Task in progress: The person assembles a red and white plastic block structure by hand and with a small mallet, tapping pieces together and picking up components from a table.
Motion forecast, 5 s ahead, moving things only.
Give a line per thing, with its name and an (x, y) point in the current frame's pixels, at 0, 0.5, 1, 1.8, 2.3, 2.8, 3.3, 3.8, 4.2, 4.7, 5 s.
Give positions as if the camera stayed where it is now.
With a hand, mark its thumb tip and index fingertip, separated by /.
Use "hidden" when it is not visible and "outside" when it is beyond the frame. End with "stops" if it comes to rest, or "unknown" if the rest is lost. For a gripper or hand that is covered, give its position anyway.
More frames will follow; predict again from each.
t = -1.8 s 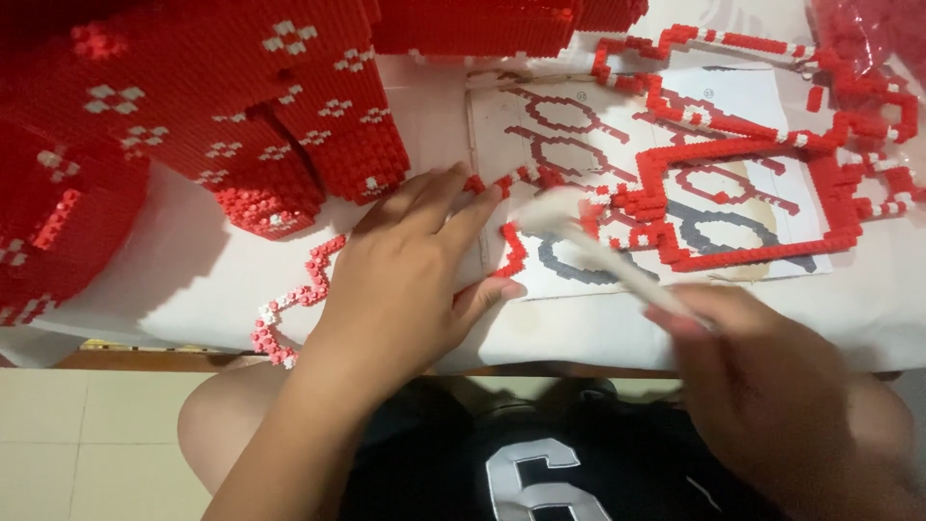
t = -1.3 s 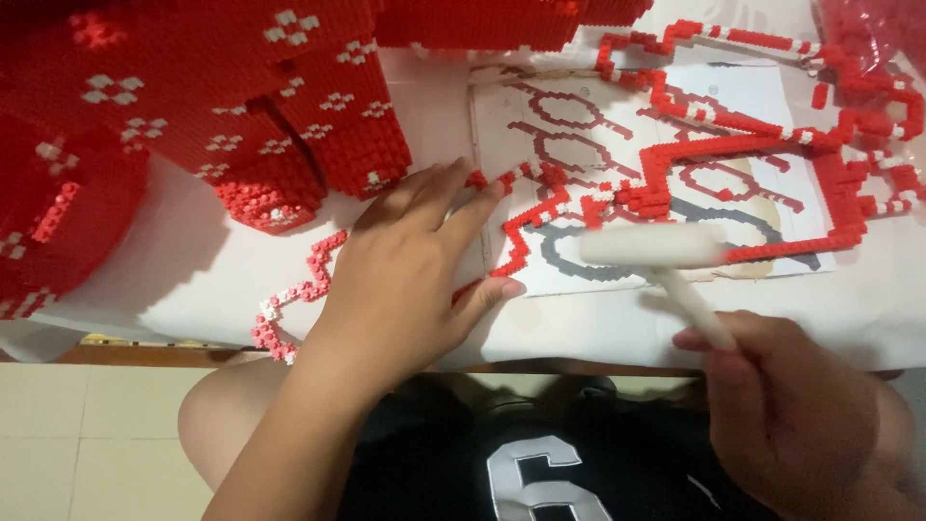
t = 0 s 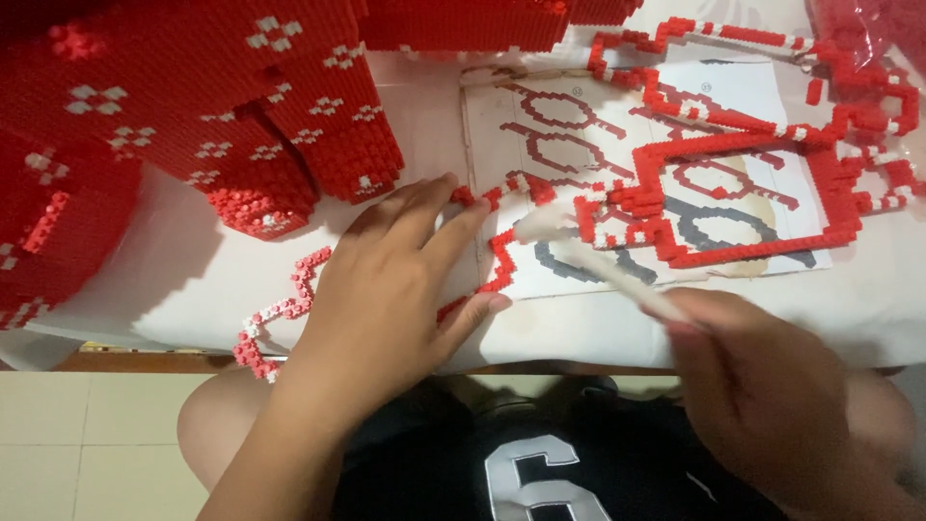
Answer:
small white mallet: (600, 266) (699, 183) (573, 133) (526, 126) stops
thin red and white block frame: (422, 266) (412, 272) (412, 272) (451, 339) (785, 217) (753, 220) (699, 224) (699, 227) (696, 228) stops
left hand: (504, 298)/(487, 203) (461, 339)/(420, 190) (292, 383)/(247, 284) (275, 420)/(244, 331) (650, 263)/(678, 175) (617, 259)/(648, 163) (569, 276)/(593, 183) (593, 281)/(618, 196) (590, 280)/(611, 201) (588, 285)/(602, 205) (584, 282)/(598, 204)
right hand: (678, 324)/(655, 298) (758, 239)/(753, 210) (560, 193)/(611, 192) (683, 355)/(648, 268) outside (901, 253)/outside (849, 266)/(872, 202) (851, 254)/(870, 192) (841, 259)/(865, 192) (845, 257)/(866, 190) (859, 247)/(871, 181)

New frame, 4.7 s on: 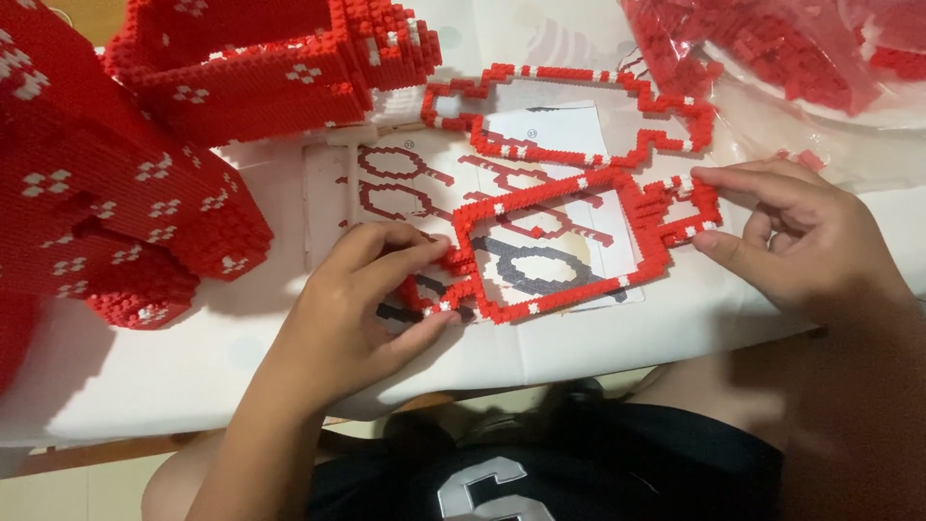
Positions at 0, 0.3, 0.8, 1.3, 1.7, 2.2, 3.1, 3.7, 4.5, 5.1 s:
thick red and white block frame: (551, 247) (551, 247) (551, 247) (578, 282) (581, 289) (575, 290) (583, 269) (576, 266) (565, 294) (576, 278)
left hand: (451, 317)/(444, 243) (449, 314)/(445, 242) (445, 305)/(444, 234) (449, 301)/(452, 241) (443, 299)/(448, 239) (465, 305)/(450, 202) (565, 274)/(550, 184) (566, 277)/(549, 186) (523, 317)/(506, 199) (553, 316)/(544, 160)
right hand: (701, 243)/(706, 178) (707, 232)/(705, 171) (709, 233)/(701, 179) (702, 228)/(696, 187) (703, 233)/(690, 190) (703, 234)/(687, 188) (715, 227)/(712, 176) (603, 253)/(589, 182) (608, 261)/(593, 187) (736, 261)/(743, 214)

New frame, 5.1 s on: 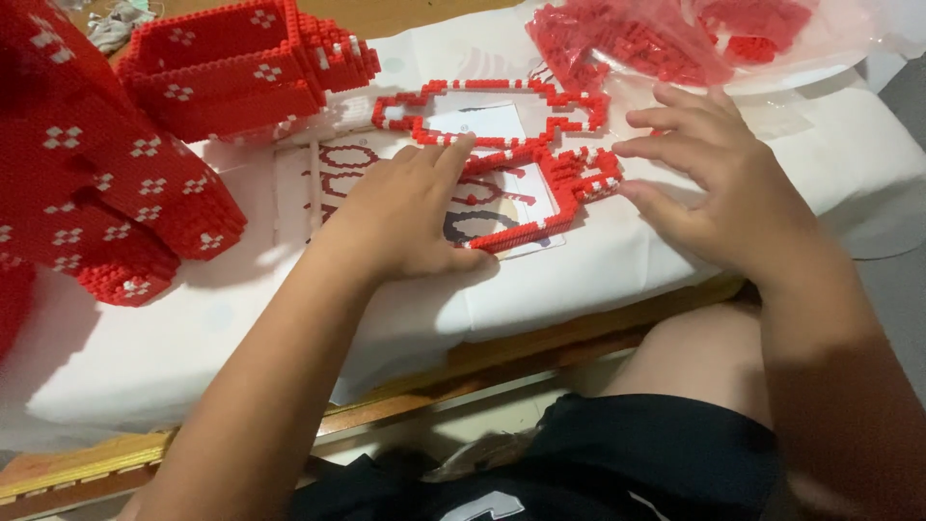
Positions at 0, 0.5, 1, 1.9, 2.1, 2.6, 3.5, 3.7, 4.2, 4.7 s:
small white mallet: (315, 181) (315, 181) (315, 181) (395, 126) (475, 108) (470, 142) (460, 201) (469, 200) (555, 137) (517, 169)
thin red and white block frame: (489, 200) (430, 163) (261, 268) (244, 287) (292, 251) (330, 240) (309, 243) stops
thick red and white block frame: (489, 204) (431, 169) (262, 274) (244, 291) (293, 255) (331, 243) (310, 247) stops
left hand: (491, 266)/(470, 137) (409, 245)/(389, 113) (251, 350)/(208, 223) (235, 367)/(193, 241) (289, 328)/(248, 205) (346, 303)/(282, 193) (286, 294)/(277, 322) (290, 298)/(284, 320) (300, 317)/(296, 309) (301, 313)/(305, 305)
right hand: (626, 193)/(622, 154) (646, 177)/(646, 147) (467, 239)/(450, 209) (443, 137)/(415, 131) (519, 119)/(522, 100) (473, 228)/(444, 213) (389, 261)/(373, 249) (401, 259)/(377, 251) (477, 156)/(459, 137) (370, 266)/(346, 242)

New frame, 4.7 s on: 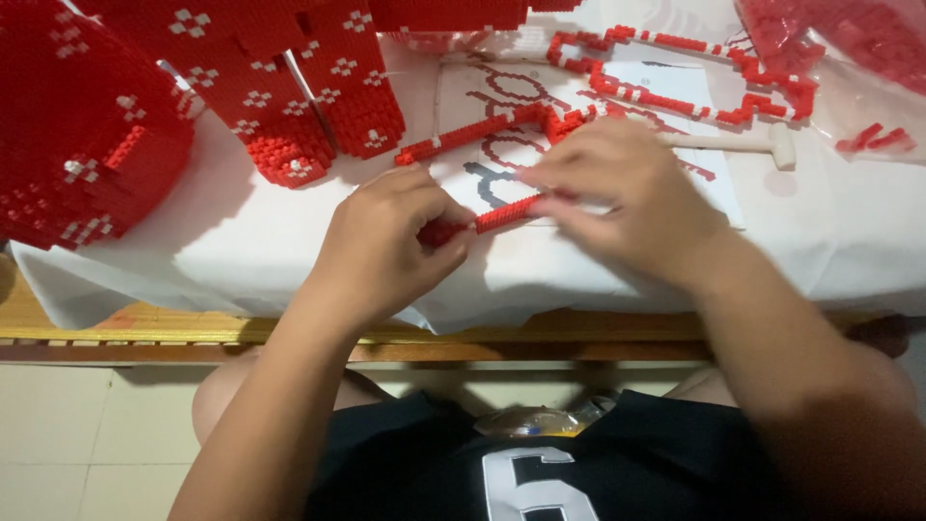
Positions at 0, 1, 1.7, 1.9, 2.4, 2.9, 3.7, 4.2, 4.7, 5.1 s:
small white mallet: (731, 143) (731, 143) (731, 143) (731, 143) (731, 143) (731, 143) (731, 143) (667, 138) (689, 156) (715, 146)
thin red and white block frame: (486, 171) (484, 169) (486, 162) (487, 162) (491, 177) (488, 181) (494, 178) (496, 169) (497, 175) (513, 178)
thick red and white block frame: (486, 175) (484, 174) (486, 166) (487, 167) (491, 181) (488, 185) (494, 182) (496, 173) (497, 180) (513, 182)
left hand: (453, 240)/(462, 232) (460, 237)/(464, 230) (500, 224)/(494, 231) (501, 220)/(497, 216) (420, 154)/(409, 168) (406, 157)/(421, 166) (504, 155)/(464, 134) (511, 223)/(496, 112) (501, 249)/(501, 112) (528, 229)/(532, 125)
right hand: (535, 209)/(520, 178) (528, 213)/(505, 166) (519, 217)/(521, 207) (528, 226)/(519, 194) (500, 134)/(493, 125) (514, 133)/(502, 133) (681, 189)/(679, 169) (680, 167)/(675, 137) (705, 174)/(684, 161) (712, 165)/(679, 122)

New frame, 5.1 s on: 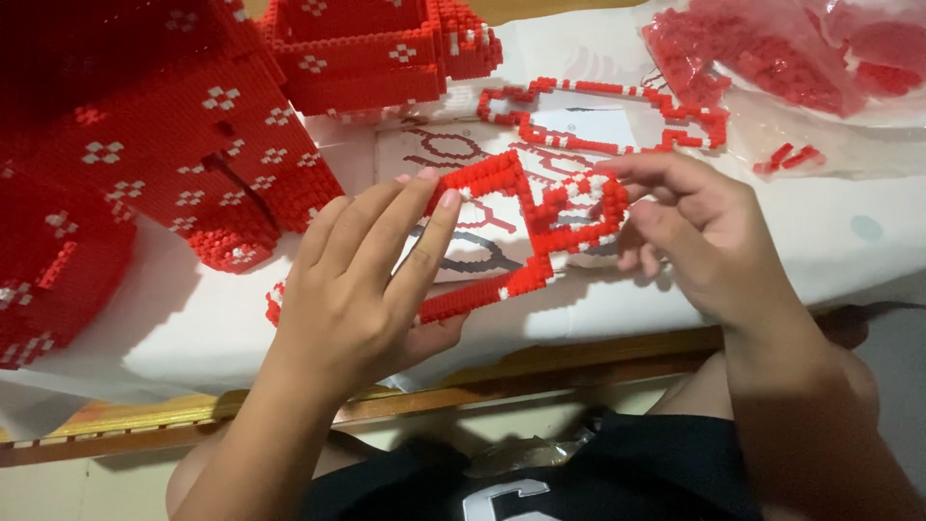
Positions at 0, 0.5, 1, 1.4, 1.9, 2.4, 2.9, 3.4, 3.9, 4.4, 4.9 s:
small white mallet: (631, 198) (659, 191) (710, 179) stops
thin red and white block frame: (451, 243) (464, 254) (471, 259) (467, 251) (484, 244) (566, 298) (569, 310) (567, 300) (557, 260) (482, 296) (462, 287)
thick red and white block frame: (451, 247) (464, 258) (471, 263) (467, 257) (484, 247) (566, 298) (569, 310) (567, 300) (562, 268) (481, 312) (461, 303)
left hand: (473, 290)/(454, 201) (467, 328)/(456, 202) (474, 332)/(457, 195) (493, 310)/(460, 207) (493, 304)/(418, 171) (507, 282)/(465, 193) (501, 291)/(482, 228) (492, 278)/(477, 219) (427, 291)/(455, 249) (328, 279)/(417, 254) (310, 262)/(395, 245)
right hand: (635, 209)/(602, 170) (632, 205)/(613, 203) (640, 202)/(620, 200) (649, 210)/(619, 205) (650, 215)/(608, 208) (626, 242)/(576, 211) (627, 263)/(592, 258) (621, 254)/(579, 211) (713, 277)/(670, 183) (686, 305)/(716, 233) (652, 303)/(662, 255)

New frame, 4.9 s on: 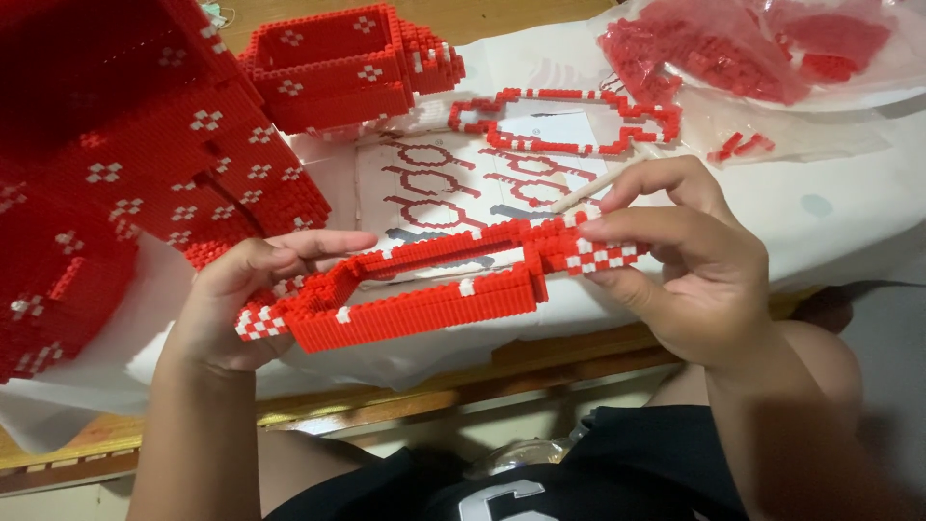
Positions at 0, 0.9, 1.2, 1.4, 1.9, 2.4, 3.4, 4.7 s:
thin red and white block frame: (427, 272) (496, 205) (504, 209) (508, 213) (503, 204) (498, 186) (493, 184) (493, 193)
thick red and white block frame: (427, 287) (497, 218) (504, 220) (509, 225) (503, 209) (498, 186) (493, 184) (494, 203)
left hand: (290, 259)/(371, 242) (281, 276)/(323, 203) (355, 268)/(334, 219) (355, 274)/(341, 245) (361, 275)/(341, 247) (358, 266)/(305, 191) (348, 251)/(317, 194) (335, 270)/(323, 202)
right hand: (593, 273)/(598, 229) (638, 200)/(647, 168) (650, 193)/(659, 167) (653, 194)/(664, 165) (680, 184)/(663, 165) (666, 174)/(700, 119) (671, 191)/(711, 126) (668, 171)/(676, 115)

